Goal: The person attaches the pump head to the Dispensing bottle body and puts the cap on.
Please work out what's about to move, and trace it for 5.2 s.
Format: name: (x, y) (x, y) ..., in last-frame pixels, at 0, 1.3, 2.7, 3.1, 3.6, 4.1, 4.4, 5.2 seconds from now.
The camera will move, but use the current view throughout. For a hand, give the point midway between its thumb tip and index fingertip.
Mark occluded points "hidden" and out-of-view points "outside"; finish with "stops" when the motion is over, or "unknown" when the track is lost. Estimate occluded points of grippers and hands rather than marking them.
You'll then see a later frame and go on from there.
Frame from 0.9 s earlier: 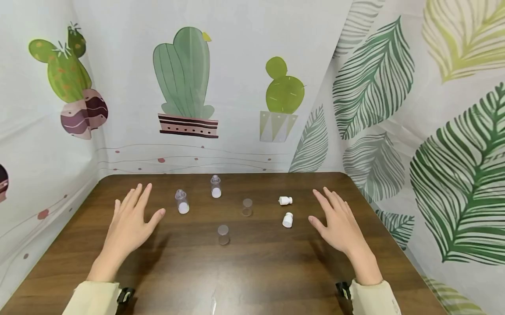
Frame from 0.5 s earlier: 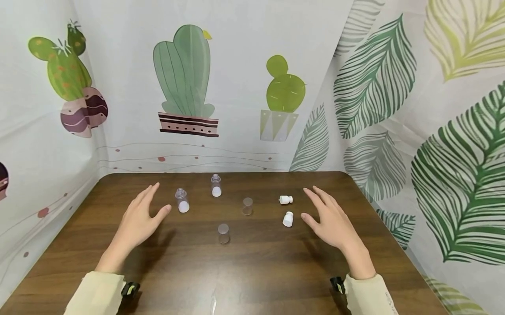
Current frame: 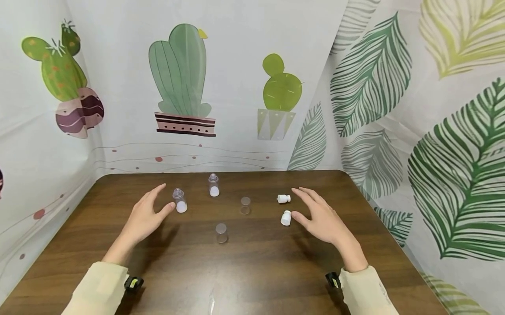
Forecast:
clear plastic bottle body: (180, 200) (179, 200) (183, 197) (189, 195) (194, 196) (199, 195) (203, 196) (207, 198)
left hand: (170, 194) (183, 197) (189, 198) (195, 197) (199, 198) (203, 198) (207, 199) (212, 200)
right hand: (294, 202) (281, 202) (281, 203) (283, 203) (285, 204) (288, 206) (291, 209) (290, 216)

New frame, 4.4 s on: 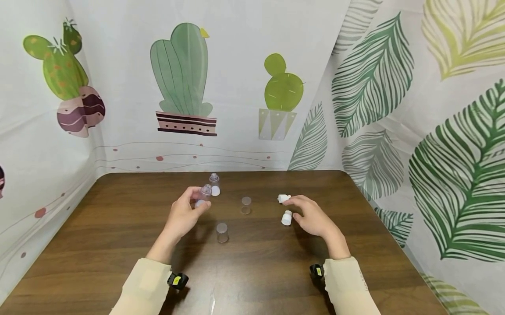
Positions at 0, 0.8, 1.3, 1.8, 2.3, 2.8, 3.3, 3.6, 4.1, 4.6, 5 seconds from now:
clear plastic bottle body: (204, 196) (208, 198) (210, 199) (211, 199) (212, 198) (215, 199) (219, 201) (221, 201) (223, 202) stops
white pump head: (286, 218) (286, 218) (287, 218) (286, 220) (283, 212) (275, 200) (263, 196) (259, 194) (250, 190) (247, 190) (244, 193)
left hand: (208, 198) (213, 200) (214, 201) (215, 201) (216, 200) (219, 201) (223, 202) (226, 202) (227, 203) stops
right hand: (291, 209) (290, 216) (289, 219) (287, 223) (283, 215) (272, 201) (262, 200) (257, 197) (248, 192) (246, 193) (244, 195)

